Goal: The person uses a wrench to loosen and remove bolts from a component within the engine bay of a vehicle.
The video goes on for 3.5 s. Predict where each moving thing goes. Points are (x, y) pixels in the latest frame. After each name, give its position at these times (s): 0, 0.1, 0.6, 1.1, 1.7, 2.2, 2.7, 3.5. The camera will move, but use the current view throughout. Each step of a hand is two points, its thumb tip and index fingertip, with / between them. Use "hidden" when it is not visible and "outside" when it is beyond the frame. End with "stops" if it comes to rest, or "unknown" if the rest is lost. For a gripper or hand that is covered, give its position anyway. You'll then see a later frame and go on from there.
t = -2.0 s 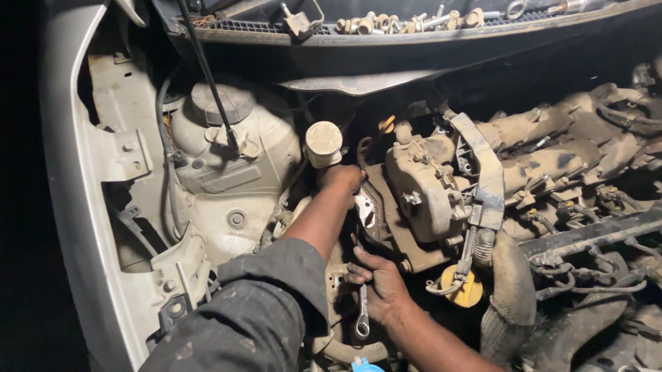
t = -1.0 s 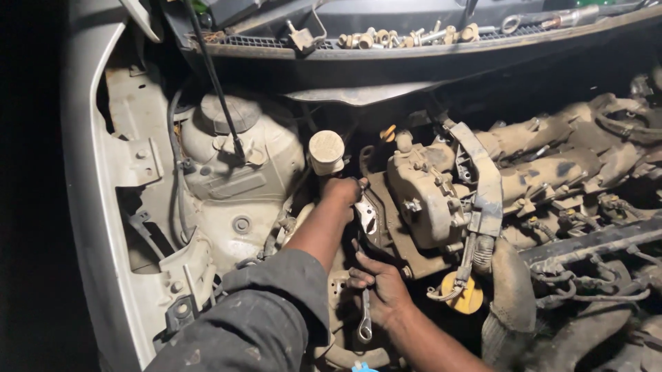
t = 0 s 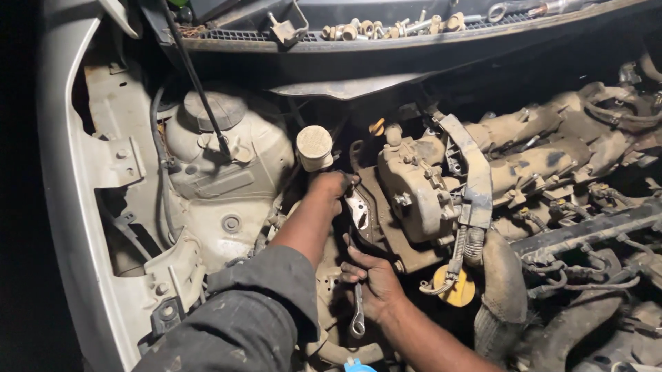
silver double-ended ring wrench: (357, 283) (356, 283) (359, 272) (352, 281) (367, 238) (371, 229) (375, 231) (379, 231)
left hand: (359, 175)/(355, 182) (358, 176)/(353, 183) (357, 176)/(347, 187) (355, 176)/(349, 183) (370, 189)/(362, 185) (365, 183)/(356, 182) stops
right hand: (350, 249)/(347, 241) (350, 248)/(347, 241) (352, 241)/(345, 235) (334, 277)/(314, 259) (357, 235)/(362, 223) (360, 230)/(368, 222) (364, 232)/(370, 224) (368, 230)/(374, 224)

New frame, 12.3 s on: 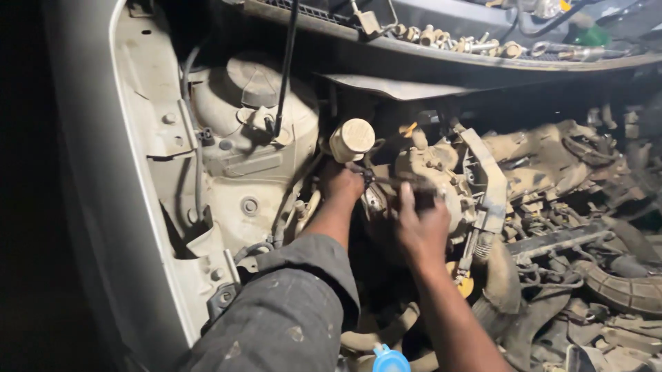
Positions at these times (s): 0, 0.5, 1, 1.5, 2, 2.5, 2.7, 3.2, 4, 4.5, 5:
silver double-ended ring wrench: (398, 184) (404, 194) (494, 204) (418, 286) (404, 304) (414, 308) (415, 259) (410, 249) (413, 249) (416, 250) (418, 252)
right hand: (404, 183)/(405, 182) (408, 192)/(411, 190) (492, 195)/(476, 194) (394, 272)/(402, 294) (402, 261)/(402, 269) (383, 284)/(390, 280) (390, 242)/(396, 234) (381, 227)/(387, 227) (387, 229)/(389, 228) stops

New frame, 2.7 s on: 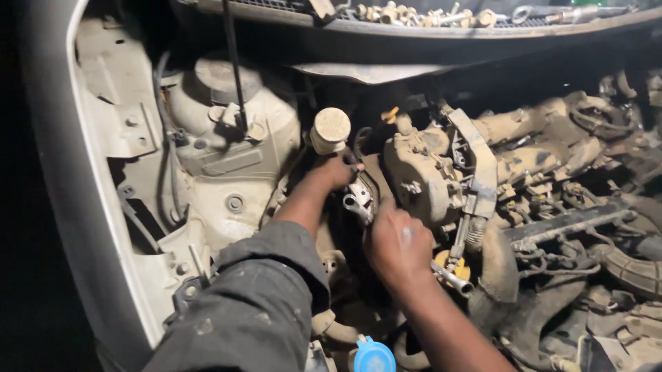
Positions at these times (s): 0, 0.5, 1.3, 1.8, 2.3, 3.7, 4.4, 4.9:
right hand: (380, 230)/(387, 222) (371, 215)/(379, 216) (377, 217)/(381, 216) stops

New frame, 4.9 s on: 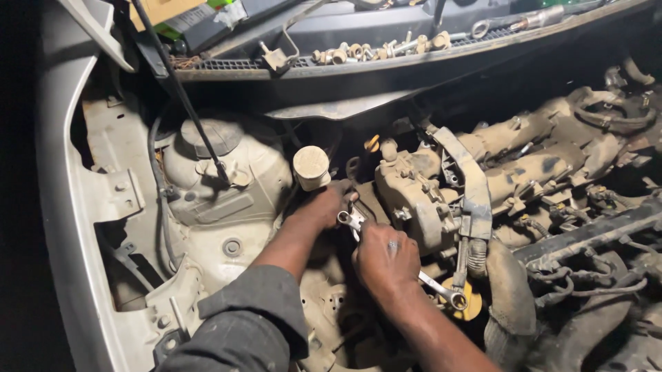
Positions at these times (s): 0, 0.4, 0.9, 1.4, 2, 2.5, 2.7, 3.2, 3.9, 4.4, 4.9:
silver double-ended ring wrench: (399, 259) (398, 258) (395, 259) (408, 257) (408, 243) (455, 329) (440, 370) outside (372, 241) (413, 355) (347, 249)
left hand: (353, 198)/(355, 192) (350, 200)/(358, 195) (355, 193)/(355, 195) (357, 191)/(352, 193) (355, 194)/(350, 183) (369, 255)/(363, 243) (390, 275)/(379, 265) (403, 275)/(381, 289) (393, 273)/(397, 269) (390, 278)/(390, 275) (397, 272)/(400, 269)
right hand: (368, 242)/(369, 239) (365, 244)/(368, 239) (360, 245)/(365, 243) (373, 230)/(378, 231) (378, 211)/(388, 212) (467, 331)/(448, 311) outside/(437, 357) outside (360, 241)/(378, 232) outside/(435, 362) (338, 217)/(335, 207)

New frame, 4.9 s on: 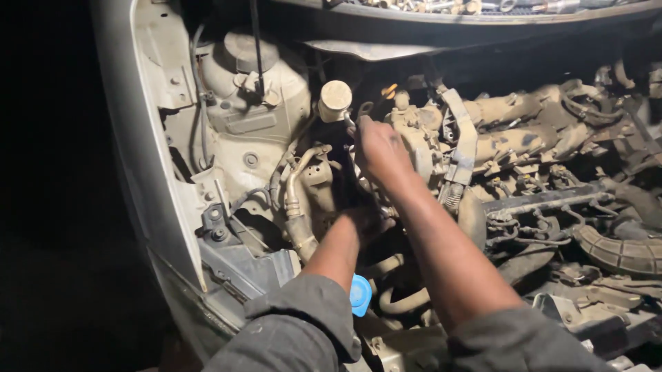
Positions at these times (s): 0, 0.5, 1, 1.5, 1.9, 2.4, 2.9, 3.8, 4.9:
silver double-ended ring wrench: (368, 167) (405, 235) (385, 183) (413, 248) (382, 148) (410, 239) (379, 157) (372, 158) (407, 235)
right hand: (366, 140)/(365, 131) (420, 247)/(421, 232) (394, 177)/(398, 148) (421, 252)/(417, 239) (384, 86)/(383, 106) (406, 230)/(409, 242) (362, 82)/(364, 110) (353, 87)/(353, 108) (414, 213)/(415, 232)

